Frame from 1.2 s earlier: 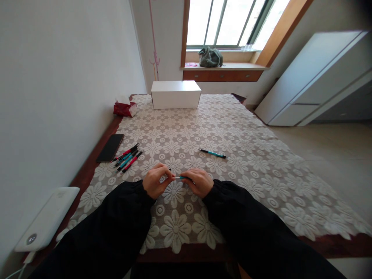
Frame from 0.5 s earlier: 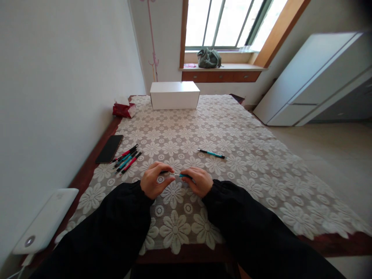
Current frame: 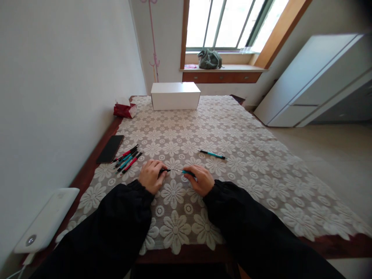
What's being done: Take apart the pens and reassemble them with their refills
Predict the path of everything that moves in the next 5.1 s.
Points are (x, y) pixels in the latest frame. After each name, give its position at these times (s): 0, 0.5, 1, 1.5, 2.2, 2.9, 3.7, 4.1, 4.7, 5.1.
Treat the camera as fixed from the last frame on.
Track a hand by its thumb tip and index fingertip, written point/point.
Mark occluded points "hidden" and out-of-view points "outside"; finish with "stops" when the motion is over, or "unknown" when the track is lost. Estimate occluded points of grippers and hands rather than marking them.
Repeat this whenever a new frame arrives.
teal pen: (187, 172) (188, 171) (187, 172) (183, 176) (182, 177) (180, 177) (181, 175) stops
black grip section of teal pen: (166, 170) (164, 165) (166, 168) (171, 174) (172, 176) (173, 176) (176, 175) stops
left hand: (165, 172)/(167, 170) (163, 168)/(166, 166) (167, 170)/(170, 168) (173, 176)/(176, 174) (174, 178)/(174, 176) (175, 179)/(175, 177) (172, 174)/(170, 175) (170, 172)/(170, 176) (173, 176)/(172, 171) (173, 175)/(172, 171)

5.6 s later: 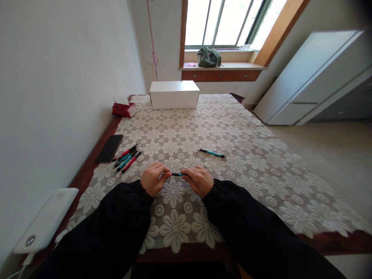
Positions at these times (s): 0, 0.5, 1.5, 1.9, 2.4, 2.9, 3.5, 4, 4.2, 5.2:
teal pen: (180, 174) (181, 174) (210, 152) (214, 153) stops
black grip section of teal pen: (175, 174) (176, 174) (204, 151) (208, 153) hidden hidden hidden hidden hidden hidden
red pen: (131, 162) (131, 162) (135, 158) (137, 156) (141, 156) (175, 171) (177, 176) stops
black grip section of red pen: hidden hidden hidden hidden hidden (162, 168) (166, 174) (168, 176) (169, 176) hidden
left hand: (171, 173)/(169, 177) (170, 173)/(170, 174) (145, 159)/(146, 154) (139, 160)/(138, 153) (144, 158)/(147, 150) (170, 172)/(163, 169) (171, 178)/(170, 176) (171, 180)/(172, 178) stops
right hand: (181, 177)/(180, 176) (182, 175)/(181, 176) (213, 154)/(209, 151) (216, 154)/(212, 152) (205, 155)/(202, 154) (184, 177)/(181, 173) (183, 178)/(180, 177) (183, 178)/(182, 179) stops

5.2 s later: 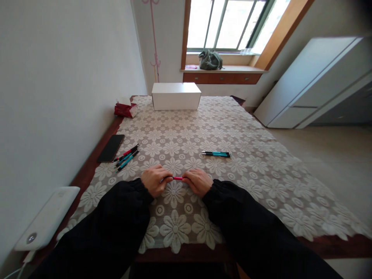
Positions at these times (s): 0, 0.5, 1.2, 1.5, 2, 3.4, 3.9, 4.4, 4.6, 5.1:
red pen: (179, 178) (179, 177) (179, 177) (180, 177) (179, 176) (181, 174) (188, 170) (189, 170) (189, 170) (192, 167)
black grip section of red pen: hidden hidden (170, 176) (172, 178) hidden (169, 172) (166, 168) stops
left hand: (172, 179)/(172, 179) (172, 175)/(170, 179) (174, 178)/(172, 177) (171, 174)/(168, 183) (173, 176)/(169, 179) (171, 173)/(171, 174) (165, 171)/(169, 171) stops
right hand: (182, 180)/(183, 181) (182, 179)/(183, 179) (183, 179)/(183, 178) (183, 178)/(183, 178) (183, 178)/(183, 178) (185, 176)/(184, 176) (192, 169)/(189, 170) (195, 169)/(188, 169) (196, 169)/(187, 169) (198, 166)/(191, 166)

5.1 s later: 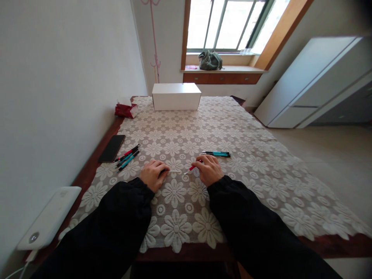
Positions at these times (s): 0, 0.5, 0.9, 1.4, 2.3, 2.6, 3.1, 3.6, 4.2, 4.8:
thin white pen refill: (176, 171) (180, 174) (182, 171) (181, 174) (183, 175) (181, 176) (183, 177) (186, 179) (185, 179) (181, 181)
left hand: (167, 171)/(169, 172) (170, 173)/(173, 175) (168, 172)/(172, 172) (165, 168)/(168, 169) (170, 179)/(170, 178) (169, 179)/(169, 178) (161, 178)/(168, 174) (164, 171)/(167, 173) (164, 177)/(169, 175) (169, 177)/(169, 178)
right hand: (198, 166)/(192, 166) (187, 174)/(184, 171) (191, 169)/(190, 172) (191, 172)/(191, 174) (194, 175)/(194, 175) (189, 177)/(189, 176) (192, 176)/(191, 177) (196, 167)/(194, 169) (193, 169)/(191, 169) (188, 177)/(188, 178)

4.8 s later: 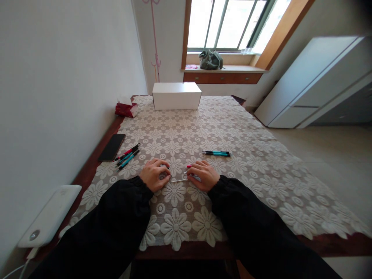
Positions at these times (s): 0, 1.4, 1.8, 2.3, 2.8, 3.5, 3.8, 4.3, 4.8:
left hand: (169, 177)/(169, 177) (170, 178)/(170, 178) (170, 177)/(170, 178) (170, 177)/(169, 178) (170, 177)/(169, 178) (165, 175)/(168, 174) (160, 175)/(166, 172) (163, 170)/(165, 171) (163, 170)/(166, 172)
right hand: (187, 177)/(188, 177) (194, 176)/(195, 177) (191, 180)/(193, 180) (191, 180)/(193, 180) (189, 173)/(190, 172) (189, 174)/(190, 175) (188, 174)/(189, 175) (195, 167)/(192, 164) (192, 169)/(191, 170)

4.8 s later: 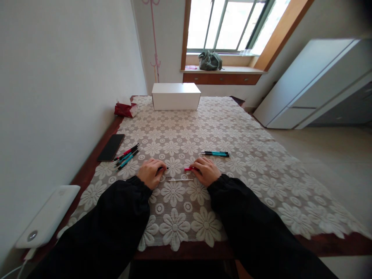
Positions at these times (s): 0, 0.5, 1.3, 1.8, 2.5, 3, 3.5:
left hand: (162, 170)/(165, 172) (163, 169)/(165, 171) (162, 172)/(165, 170) (161, 172)/(165, 171) (167, 178)/(169, 177) (169, 176)/(171, 176) (173, 178)/(173, 176)
right hand: (191, 169)/(190, 169) (191, 170)/(190, 171) (194, 171)/(192, 170) (195, 170)/(192, 168) (186, 181)/(188, 180) (190, 172)/(189, 173) (186, 174)/(186, 176)

